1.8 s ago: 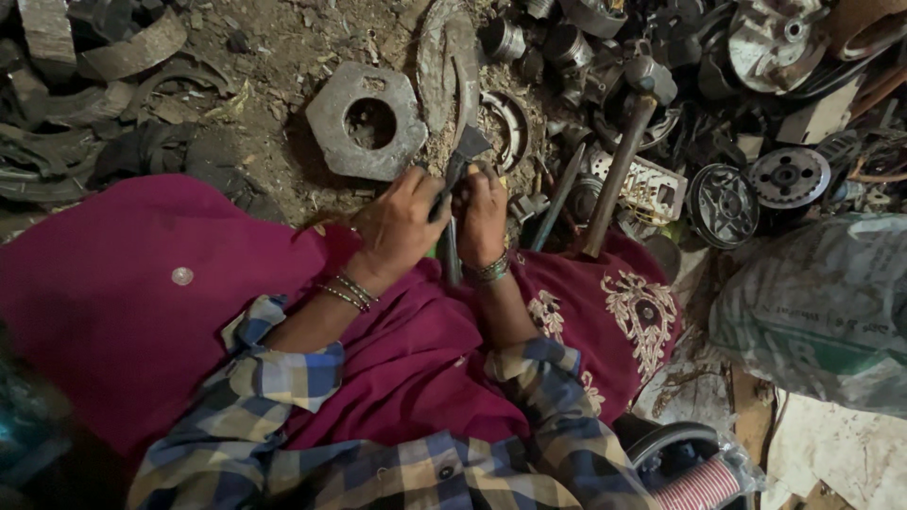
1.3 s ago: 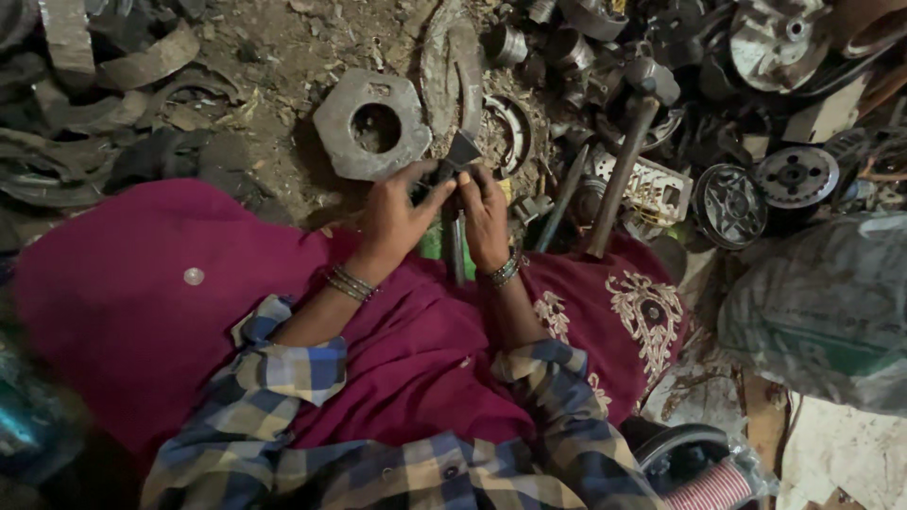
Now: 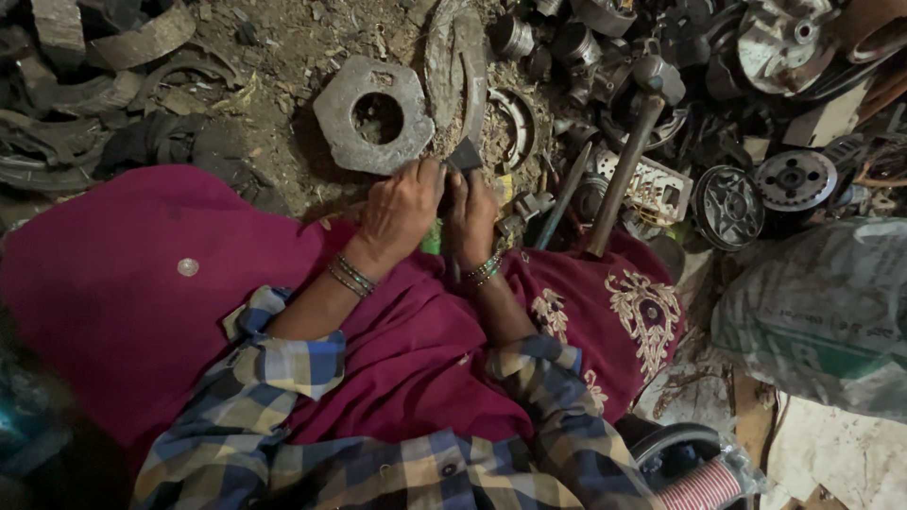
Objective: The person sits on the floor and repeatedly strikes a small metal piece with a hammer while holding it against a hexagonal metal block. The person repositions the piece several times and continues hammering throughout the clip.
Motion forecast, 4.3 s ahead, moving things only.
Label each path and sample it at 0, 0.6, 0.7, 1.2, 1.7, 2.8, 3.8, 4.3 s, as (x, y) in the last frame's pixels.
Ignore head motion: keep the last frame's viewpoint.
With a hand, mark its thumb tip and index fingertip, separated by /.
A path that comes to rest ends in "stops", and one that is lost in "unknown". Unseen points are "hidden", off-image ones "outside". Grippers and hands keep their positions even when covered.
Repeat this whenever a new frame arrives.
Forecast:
dark metal lever with bracket: (456, 164) (444, 160) (438, 160) (393, 151) (423, 169) (406, 138) (411, 136) (403, 141)
long curved metal chopping blade: (472, 116) (472, 116) (472, 116) (472, 116) (472, 116) (445, 108) (448, 72) (414, 97)
left hand: (438, 176)/(429, 173) (429, 162)/(422, 156) (430, 175)/(425, 147) (388, 156)/(374, 153) (413, 200)/(402, 179) (409, 175)/(391, 167) (412, 178)/(393, 178) (403, 177)/(387, 176)
right hand: (458, 176)/(457, 180) (452, 169)/(443, 162) (441, 171)/(442, 161) (396, 167)/(407, 165) (441, 182)/(451, 168) (436, 197)/(453, 180) (441, 191)/(459, 165) (437, 190)/(447, 174)

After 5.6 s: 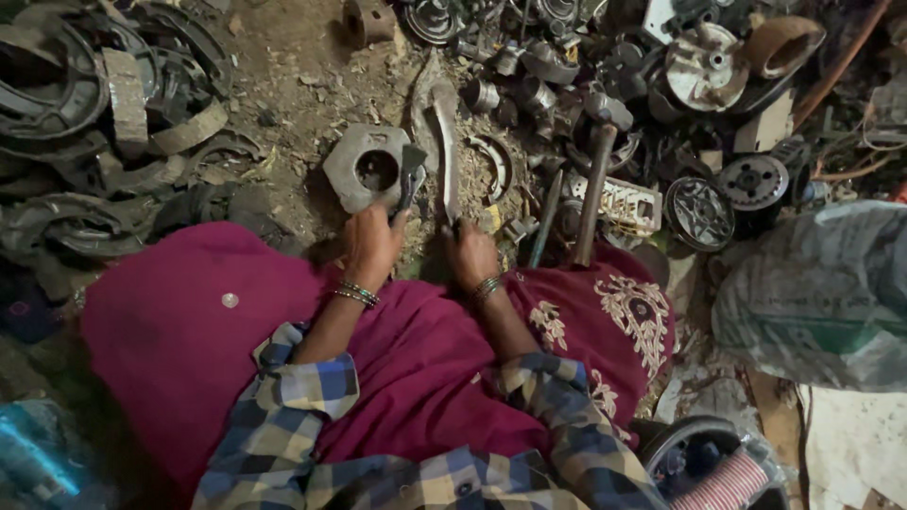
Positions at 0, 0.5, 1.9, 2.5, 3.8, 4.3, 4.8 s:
dark metal lever with bracket: (408, 178) (447, 194) (435, 206) (428, 210) (458, 185) (447, 174) (465, 174)
left hand: (408, 212)/(393, 207) (427, 220)/(422, 201) (433, 215)/(420, 201) (424, 200)/(407, 203) (440, 204)/(432, 188) (432, 175)/(428, 175) (458, 185)/(459, 164)
right hand: (443, 229)/(454, 224) (461, 184)/(448, 186) (450, 201)/(439, 197) (442, 205)/(435, 190) (483, 185)/(480, 174) (468, 184)/(473, 168) (472, 182)/(481, 163)

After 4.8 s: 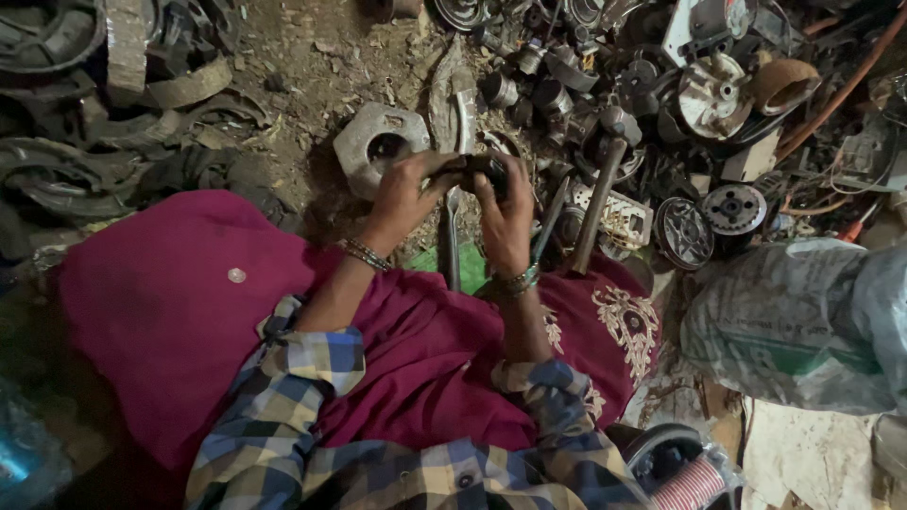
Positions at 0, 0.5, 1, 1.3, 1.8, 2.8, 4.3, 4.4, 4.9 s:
dark metal lever with bracket: (469, 167) (470, 182) (430, 177) (425, 181) (439, 192) (428, 186) (433, 169) stops
left hand: (460, 177)/(463, 156) (459, 182)/(465, 171) (429, 147)/(425, 153) (432, 156)/(424, 148) (430, 168)/(454, 157) (435, 159)/(442, 140) (435, 148)/(430, 156) (435, 147)/(423, 162) (434, 153)/(434, 159)
right hand: (477, 177)/(487, 158) (473, 188)/(482, 195) (425, 212)/(446, 225) (422, 217)/(442, 230) (436, 211)/(425, 216) (414, 228)/(421, 223) (420, 214)/(435, 193) (418, 214)/(429, 196) (439, 210)/(426, 204)

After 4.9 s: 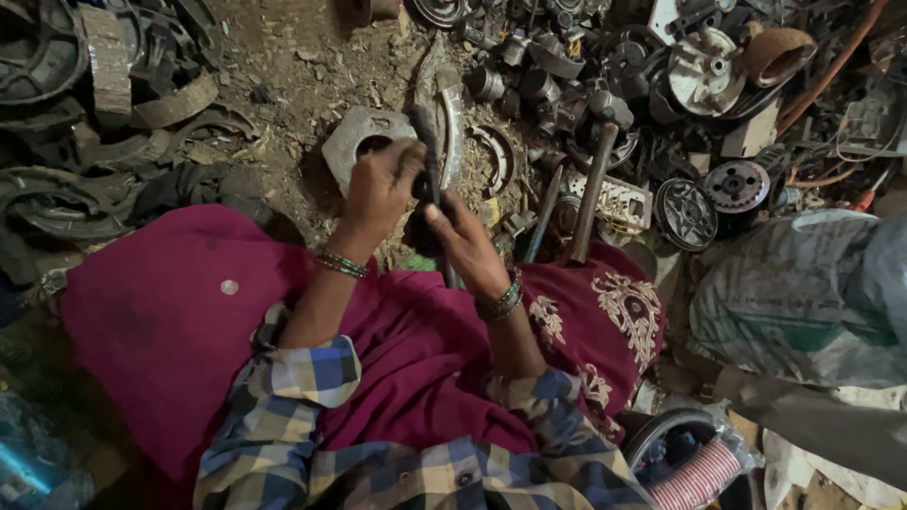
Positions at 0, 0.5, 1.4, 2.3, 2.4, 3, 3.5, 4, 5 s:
dark metal lever with bracket: (429, 170) (454, 167) (402, 162) (424, 156) (427, 163) (443, 166) (430, 162) (433, 147) (416, 151)
left hand: (424, 152)/(426, 158) (445, 178)/(435, 129) (392, 144)/(406, 118) (427, 168)/(405, 123) (433, 181)/(417, 143) (441, 172)/(440, 172) (423, 161)/(410, 138) (420, 164)/(423, 148) (402, 160)/(389, 134)
right hand: (434, 209)/(421, 204) (477, 183)/(450, 194) (427, 192)/(400, 210) (444, 192)/(428, 187) (445, 193)/(430, 184) (441, 196)/(430, 190) (460, 180)/(429, 182) (429, 164)/(415, 170) (417, 152)/(422, 157)

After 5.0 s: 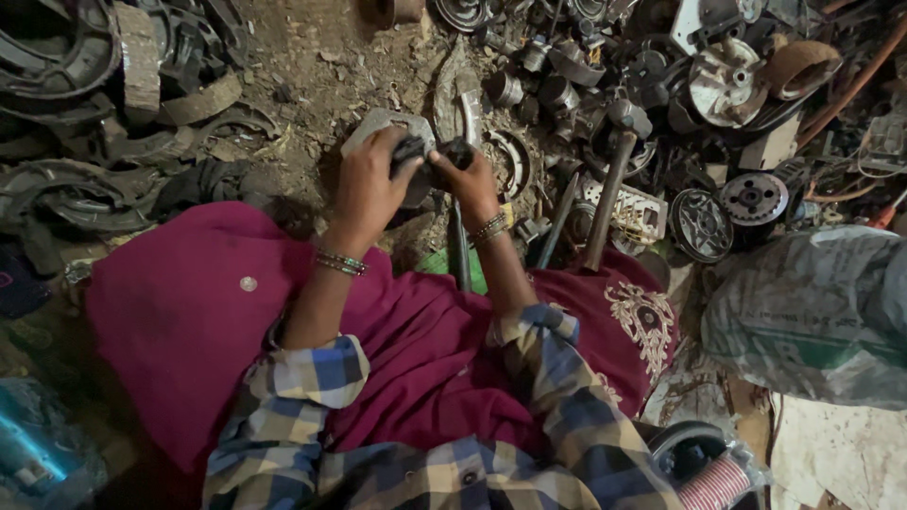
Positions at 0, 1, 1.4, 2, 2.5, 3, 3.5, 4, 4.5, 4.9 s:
dark metal lever with bracket: (431, 153) (410, 152) (414, 154) (415, 153) (414, 150) (415, 151) (413, 152) stops
long curved metal chopping blade: (472, 130) (473, 158) (482, 164) (489, 147) (529, 153) (536, 158) (479, 161) (435, 168) (435, 160) (431, 159)
left hand: (418, 161)/(406, 136) (411, 142)/(390, 127) (407, 146)/(393, 133) (409, 138)/(380, 135) (405, 138)/(377, 131) (408, 135)/(380, 134) (402, 132)/(373, 124) (404, 135)/(377, 128) (398, 135)/(365, 116) (399, 136)/(369, 129)
right hand: (432, 154)/(436, 159) (461, 236)/(456, 238) (453, 246)/(459, 230) (453, 253)/(471, 236) (459, 251)/(475, 235) (461, 245)/(474, 232) (444, 247)/(461, 235) (444, 243)/(454, 232) stops

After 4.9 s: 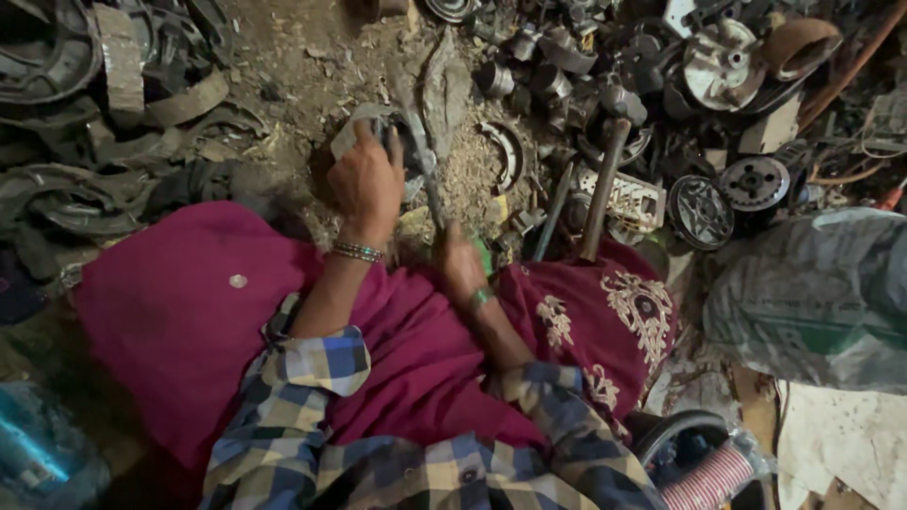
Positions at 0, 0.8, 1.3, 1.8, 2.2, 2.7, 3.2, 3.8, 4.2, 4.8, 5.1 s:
long curved metal chopping blade: (422, 153) (523, 167) (456, 147) (421, 152) (449, 142) (424, 164) (441, 149) (511, 124) (487, 114) (572, 217) (466, 116)
left hand: (392, 131)/(362, 125) (390, 128)/(354, 116) (389, 128)/(356, 121) (384, 129)/(351, 128) (383, 128)/(356, 129) (382, 126)/(355, 122) (371, 120)/(332, 114) (377, 121)/(353, 136) (381, 122)/(354, 149) (383, 123)/(356, 139) (382, 118)/(353, 134)
right hand: (444, 232)/(453, 224) (461, 234)/(472, 225) (451, 235)/(467, 213) (443, 234)/(453, 225) (449, 235)/(463, 222) (447, 231)/(461, 222) (446, 230)/(460, 215) (463, 231)/(478, 219) (460, 232)/(475, 219) (463, 234)/(471, 231) (456, 234)/(475, 221)

